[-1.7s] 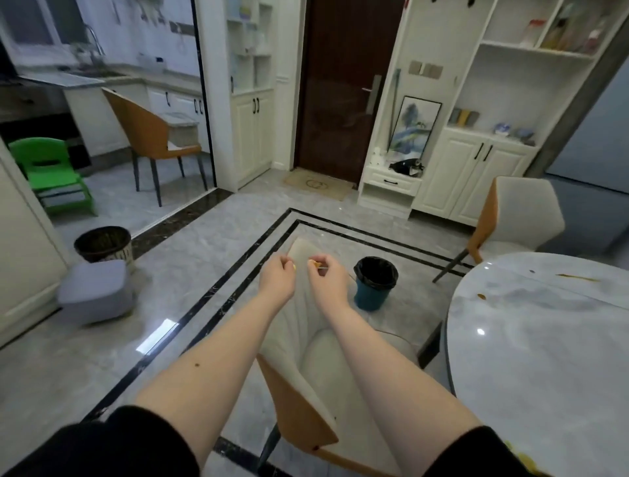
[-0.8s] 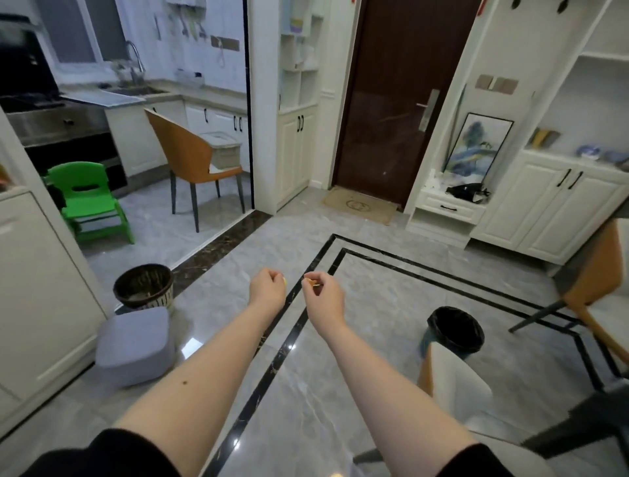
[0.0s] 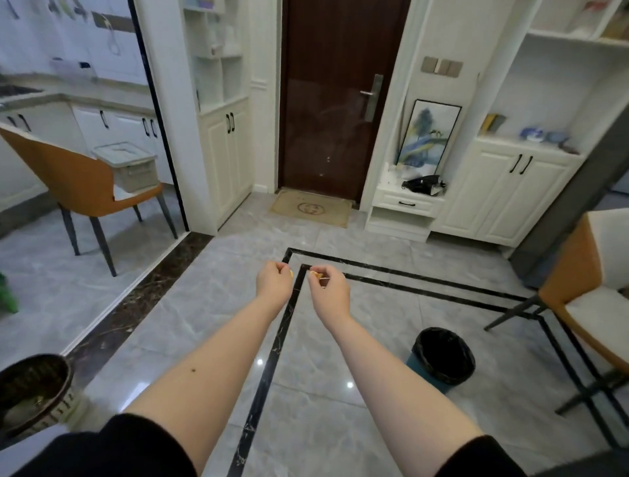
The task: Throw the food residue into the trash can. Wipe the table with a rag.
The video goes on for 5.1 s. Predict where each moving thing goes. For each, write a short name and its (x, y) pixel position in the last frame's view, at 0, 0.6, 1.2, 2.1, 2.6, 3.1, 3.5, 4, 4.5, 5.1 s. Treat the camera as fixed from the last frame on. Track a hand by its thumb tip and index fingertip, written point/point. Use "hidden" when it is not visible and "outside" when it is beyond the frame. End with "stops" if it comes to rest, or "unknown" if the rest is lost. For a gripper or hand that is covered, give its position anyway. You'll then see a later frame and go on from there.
yellow food scraps: (291, 272) (396, 235) (430, 272) (465, 311) (457, 315) (457, 315) (457, 315) hidden hidden hidden
yellow food scraps: (318, 275) (416, 252) (500, 288) (475, 338) (462, 335) (450, 331) (450, 331) hidden hidden hidden
left hand: (283, 266)/(288, 270) (392, 226)/(394, 233) (478, 258)/(479, 264) (467, 302)/(468, 307) (472, 304)/(476, 305) (494, 277)/(496, 281) (490, 238)/(488, 244) (455, 183)/(458, 187) (462, 166)/(466, 169) (487, 147)/(490, 148)
right hand: (313, 273)/(309, 271) (410, 237)/(409, 236) (503, 265)/(503, 266) (484, 312)/(485, 311) (487, 320)/(485, 318) (509, 289)/(505, 288) (503, 245)/(502, 244) (467, 187)/(467, 186) (475, 167)/(475, 167) (499, 148)/(498, 148)

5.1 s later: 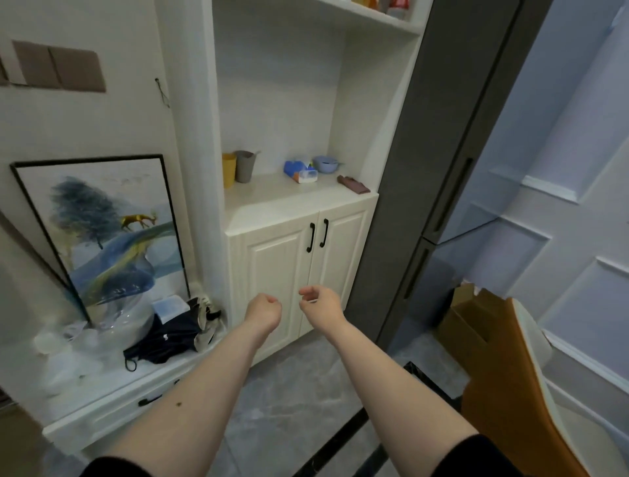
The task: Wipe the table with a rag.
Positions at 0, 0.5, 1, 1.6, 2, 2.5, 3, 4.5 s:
mauve-brown rag: (353, 184) (353, 184) (353, 184) (353, 184) (352, 183) (356, 183) (382, 190) outside
left hand: (273, 303)/(281, 306) (304, 236)/(310, 237) (344, 196)/(346, 196) (353, 179)/(351, 181) (348, 184)/(345, 181) (350, 181)/(352, 182) (382, 178)/(382, 181) outside
right hand: (304, 301)/(300, 295) (328, 230)/(325, 228) (361, 196)/(358, 194) (364, 185)/(362, 184) (353, 190)/(356, 188) (367, 182)/(365, 184) (387, 177)/(387, 176) outside

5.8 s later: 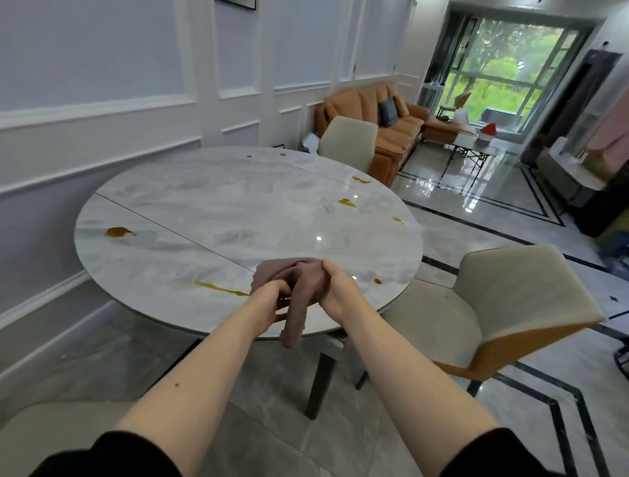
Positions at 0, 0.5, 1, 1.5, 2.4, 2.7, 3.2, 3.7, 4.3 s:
mauve-brown rag: (295, 285) (272, 269) (198, 236) (162, 216) (167, 239) (169, 232) (162, 221) (129, 215) (121, 222)
left hand: (288, 296)/(298, 287) (255, 253)/(256, 256) (180, 220)/(180, 222) (142, 213)/(143, 211) (126, 249)/(113, 240) (101, 241)/(84, 237) (93, 236)/(80, 233) stops
right hand: (323, 260)/(303, 267) (295, 241)/(304, 243) (210, 226)/(214, 217) (175, 202)/(174, 201) (158, 244)/(156, 239) (161, 235)/(161, 228) (149, 222)/(156, 212) (120, 219)/(117, 211) (116, 230)/(105, 223)

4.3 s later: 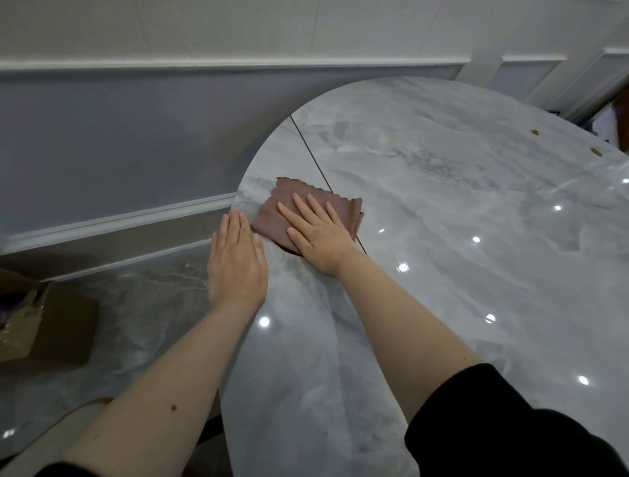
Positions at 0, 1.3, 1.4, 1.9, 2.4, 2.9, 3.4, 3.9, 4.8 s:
mauve-brown rag: (306, 214) (326, 258) (322, 254) (282, 212) (289, 265) (330, 348) (325, 273) (294, 243) (386, 412)
left hand: (251, 235)/(237, 211) (249, 236)/(237, 214) (249, 235)/(237, 214) (249, 237)/(237, 212) (246, 258)/(236, 230) (255, 306)/(244, 269) (267, 304)/(247, 271) (268, 304)/(248, 272) (280, 414)/(278, 369)
right hand: (292, 227)/(281, 203) (334, 239)/(331, 217) (325, 256)/(317, 232) (286, 219)/(281, 194) (294, 281)/(285, 252) (347, 348)/(327, 322) (324, 286)/(320, 255) (295, 253)/(291, 226) (407, 403)/(378, 380)

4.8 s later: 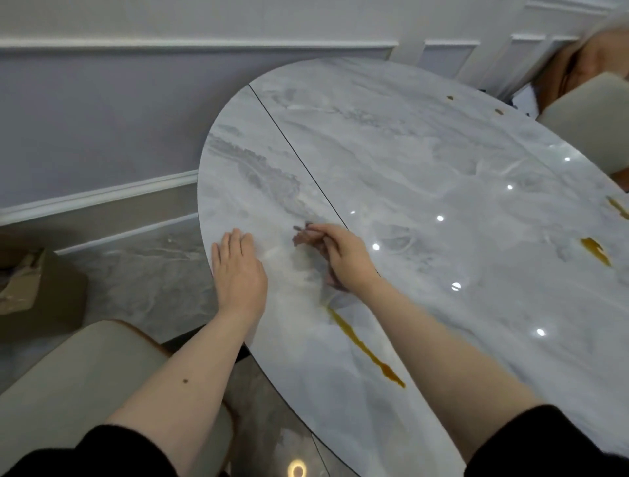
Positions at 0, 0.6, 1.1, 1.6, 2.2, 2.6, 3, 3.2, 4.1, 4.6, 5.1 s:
mauve-brown rag: (316, 246) (324, 271) (332, 319) (393, 340) (351, 300) (359, 346) (434, 378) (465, 413) (431, 396) (496, 451) outside
left hand: (248, 261)/(245, 235) (280, 281)/(276, 254) (281, 293)/(275, 263) (306, 325)/(294, 294) (308, 328)/(294, 298) (308, 327)/(296, 295) (323, 341)/(316, 308) (346, 356)/(337, 323) (352, 359)/(341, 329) (435, 431)/(428, 396) (574, 457)/(566, 417)
right hand: (329, 236)/(311, 227) (337, 278)/(319, 268) (347, 327)/(328, 318) (409, 344)/(390, 318) (349, 310)/(355, 282) (365, 366)/(359, 327) (435, 388)/(441, 356) (465, 423)/(475, 390) (431, 409)/(438, 373) (505, 472)/(505, 430) outside

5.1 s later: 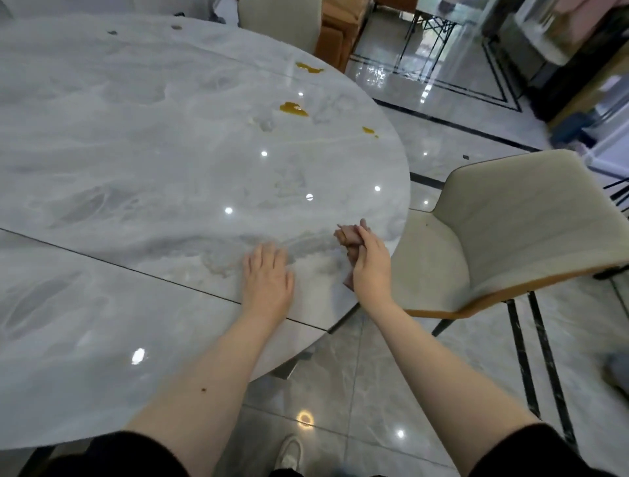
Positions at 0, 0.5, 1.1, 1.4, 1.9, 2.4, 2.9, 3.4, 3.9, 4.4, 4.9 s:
mauve-brown rag: (351, 246) (368, 238) (345, 235) (358, 234) (355, 208) (332, 257) (345, 261) (327, 235) (343, 256) (355, 221) (366, 185)
left hand: (287, 267)/(280, 245) (320, 239)/(309, 215) (317, 237)/(308, 215) (316, 237)/(309, 215) (315, 232)/(309, 215) (304, 230)/(298, 214) (305, 230)/(298, 218) (307, 229)/(300, 216) (305, 235)/(300, 216) (321, 215)/(312, 197) (344, 175)/(332, 163)
right hand: (362, 244)/(355, 227) (364, 241)/(370, 223) (340, 243)/(338, 224) (355, 241)/(355, 221) (351, 215)/(350, 198) (340, 265)/(328, 251) (347, 254)/(349, 234) (325, 231)/(327, 211) (341, 251)/(341, 231) (353, 216)/(353, 198) (364, 180)/(360, 165)

